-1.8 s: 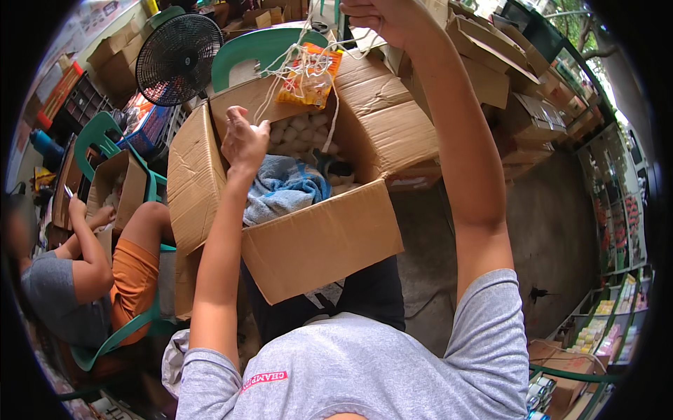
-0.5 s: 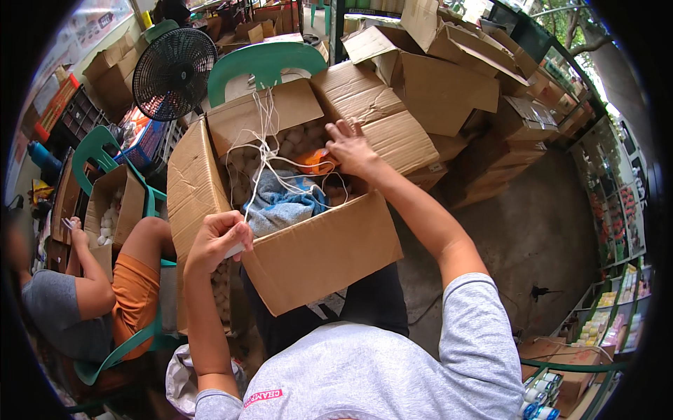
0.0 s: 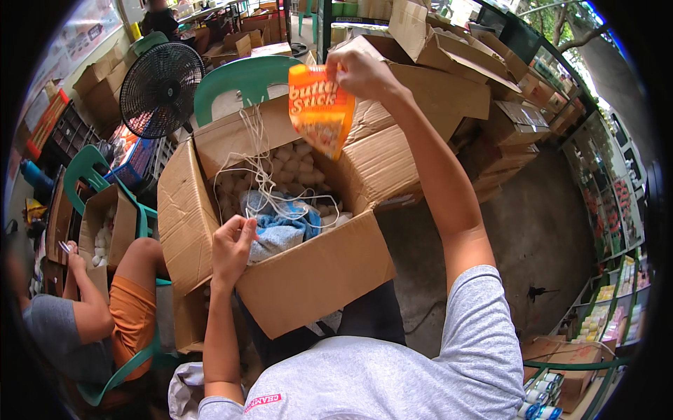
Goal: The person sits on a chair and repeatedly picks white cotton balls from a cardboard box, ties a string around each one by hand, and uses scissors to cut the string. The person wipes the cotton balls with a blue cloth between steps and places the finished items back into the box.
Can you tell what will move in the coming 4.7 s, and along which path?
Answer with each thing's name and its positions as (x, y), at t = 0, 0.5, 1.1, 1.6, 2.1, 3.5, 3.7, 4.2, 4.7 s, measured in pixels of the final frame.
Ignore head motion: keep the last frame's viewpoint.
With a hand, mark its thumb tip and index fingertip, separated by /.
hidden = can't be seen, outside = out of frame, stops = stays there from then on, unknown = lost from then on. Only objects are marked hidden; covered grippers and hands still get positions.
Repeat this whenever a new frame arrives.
orange snack bag: (321, 109) (362, 25) (414, 17) (438, 12) (449, 26) stops
tangle of white strings: (259, 168) (259, 160) (262, 156) (260, 161) (267, 157) (269, 146) (301, 146) (302, 142) (304, 139)
small white cylinder with string: hidden hidden hidden hidden hidden hidden (227, 193) (247, 181) (253, 180)
left hand: (253, 219)/(254, 234) (256, 226)/(254, 239) (251, 227)/(248, 242) (248, 226)/(246, 240) (249, 221)/(248, 237) (256, 175)/(262, 185) (217, 168)/(228, 170) (226, 165)/(245, 164) (235, 163)/(260, 170)
right hand: (340, 74)/(333, 75) outside outside (451, 5)/(452, 5) (455, 28)/(456, 16) (281, 178)/(283, 178) (338, 129)/(341, 126) (297, 119)/(293, 119) (278, 175)/(277, 171)

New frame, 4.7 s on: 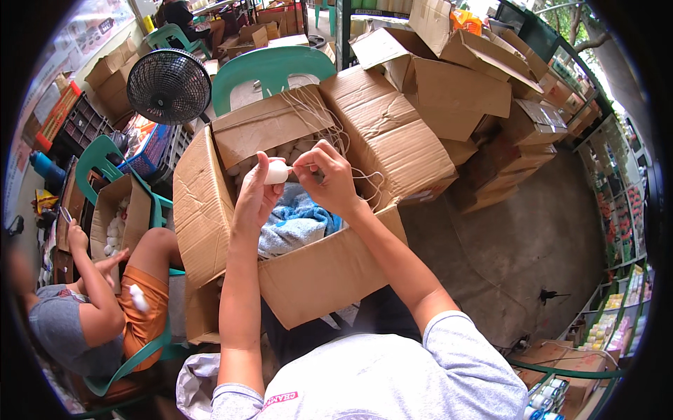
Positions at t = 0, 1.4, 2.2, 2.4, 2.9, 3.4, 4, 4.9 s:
tangle of white strings: (328, 131) (323, 130) (336, 129) (341, 139) (337, 140) (336, 140) (334, 140) (330, 136)
small white cylinder with string: (274, 172) (278, 166) (289, 192) (286, 193) (280, 196) (277, 193) (276, 195) hidden
left hand: (256, 154)/(282, 162) (282, 163)/(271, 154) (287, 173)/(289, 174) (286, 174)/(291, 180) (283, 170)/(287, 182) (280, 166)/(287, 171) (283, 172)/(283, 179) (286, 173)/(283, 170)
right hand: (300, 167)/(300, 163) (295, 177)/(300, 164) (317, 159)/(324, 160) (307, 169)/(311, 168) (294, 180)/(299, 175) (290, 182)/(295, 178) (293, 182)/(299, 178) (289, 175)/(291, 175)

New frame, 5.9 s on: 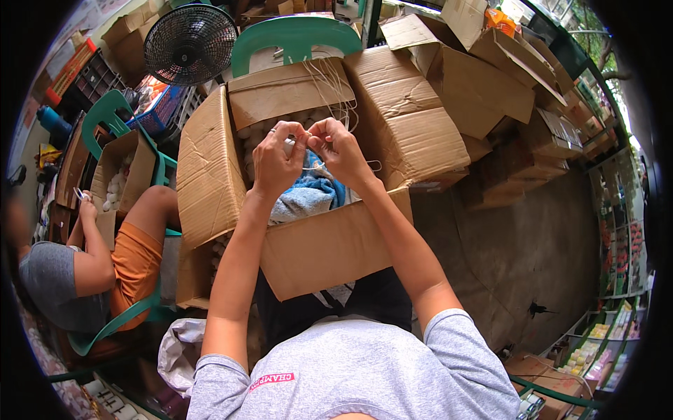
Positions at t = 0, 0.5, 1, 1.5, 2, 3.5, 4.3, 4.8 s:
tangle of white strings: (335, 97) (335, 94) (330, 89) (327, 88) (277, 88) (263, 113) (275, 104) (276, 103)
blue-handled scissors: hidden hidden hidden hidden (345, 170) (340, 165) (306, 215) (295, 199)
small white cylinder with string: (288, 148) (296, 158) (294, 149) (215, 94) (210, 96) (295, 184) (232, 145) (253, 157)
left hand: (305, 135)/(300, 133) (308, 135)/(309, 140) (295, 124)/(300, 126) (201, 89)/(222, 74) (201, 105)/(210, 81) (304, 187)/(302, 173) (227, 156)/(237, 127) (247, 169)/(250, 142)
right hand: (311, 140)/(313, 138) (320, 140)/(322, 138) (317, 132)/(316, 126) (309, 116)/(292, 109) (353, 173)/(349, 169) (348, 185)/(336, 140) (324, 217)/(287, 222) (318, 188)/(281, 206)

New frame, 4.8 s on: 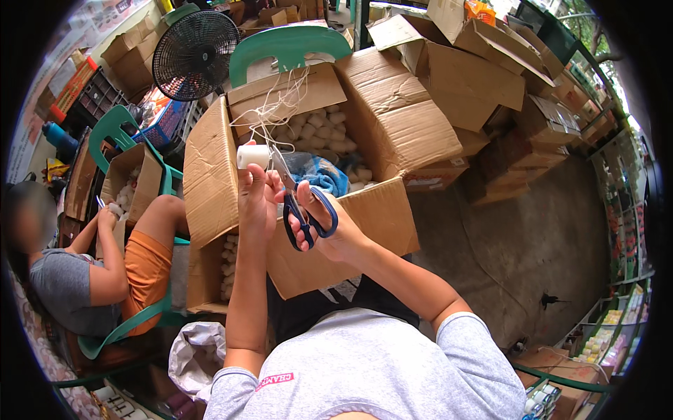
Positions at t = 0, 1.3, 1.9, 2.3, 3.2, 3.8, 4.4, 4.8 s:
blue and grey towel: (316, 176) (316, 176) (319, 188) (302, 193) (316, 164) (315, 181) (329, 73) (318, 62)
tangle of white strings: (273, 107) (294, 103) (346, 100) (349, 103) (323, 79) stops
blue-handled scissors: (296, 196) (352, 164) stops
left hand: (248, 166)/(251, 143) (265, 170)/(263, 165) (310, 212)/(316, 191) (291, 150)/(283, 149) (273, 165)/(268, 162) (268, 180)/(262, 175) (326, 125)/(321, 111) outside
right hand: (313, 178)/(281, 200) (285, 161)/(279, 143) (388, 76)/(384, 75) (357, 92)/(356, 90) (344, 135)/(342, 127) (289, 166)/(291, 165) outside outside

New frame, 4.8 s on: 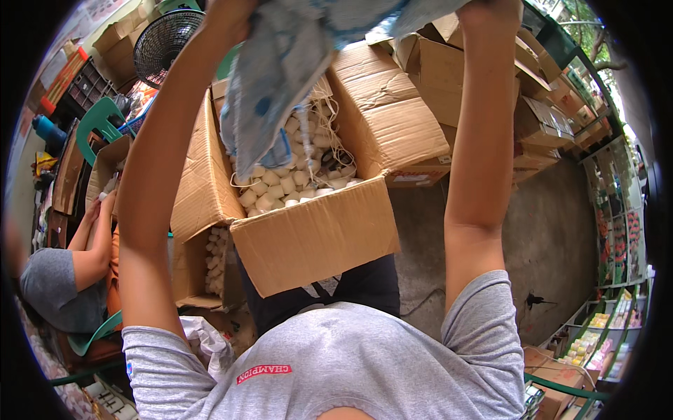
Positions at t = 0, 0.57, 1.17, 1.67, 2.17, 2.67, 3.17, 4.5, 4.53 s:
blue and grey towel: (294, 58) (400, 26) (369, 84) (377, 81) (370, 92) (363, 90) (346, 104) (376, 92) (376, 92)
blue-handled scissors: (330, 161) (330, 161) (330, 161) (330, 161) hidden hidden hidden (322, 174) (314, 170)
small white cylinder with string: hidden hidden hidden (278, 121) hidden hidden hidden (269, 143) (267, 143)
left hand: outside (351, 25)/(342, 2) (274, 171)/(266, 162) (287, 127)/(282, 112) (288, 127)/(284, 125) (285, 130)/(282, 112) (271, 116)/(270, 103) (281, 143)/(276, 141) (279, 144)/(276, 139)
right hand: outside outside (348, 81)/(333, 80) (342, 92)/(334, 83) (298, 120)/(295, 111) (286, 126)/(289, 105) (275, 102)/(276, 78) (336, 169)/(332, 168) (328, 165)/(323, 165)

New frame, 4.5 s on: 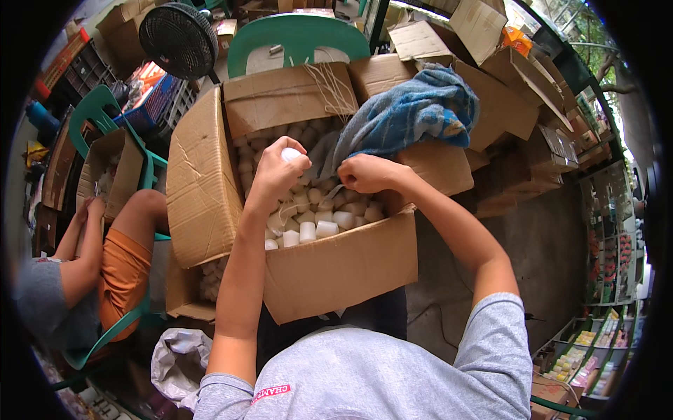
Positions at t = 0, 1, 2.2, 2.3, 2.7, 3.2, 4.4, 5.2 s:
blue and grey towel: (406, 117) (406, 117) (406, 117) (406, 117) (406, 117) (406, 117) (393, 93) (431, 97)
blue-handled scissors: (336, 190) (372, 210) stops
small white cylinder with string: (291, 157) (286, 136) (299, 141) (306, 149) (319, 172) (320, 184) hidden (287, 180)
left hand: (305, 161)/(300, 155) (272, 128)/(287, 112) (305, 147)/(290, 123) (315, 155)/(299, 129) (332, 177)/(325, 158) (324, 164)/(331, 169) (285, 190)/(277, 190) (300, 150)/(306, 154)
right hand: (352, 187)/(346, 185) (330, 156)/(334, 155) (323, 159)/(322, 150) (322, 163)/(325, 151) (339, 163)/(334, 156) (348, 170)/(350, 169) (445, 30)/(446, 23) (401, 79)/(398, 66)

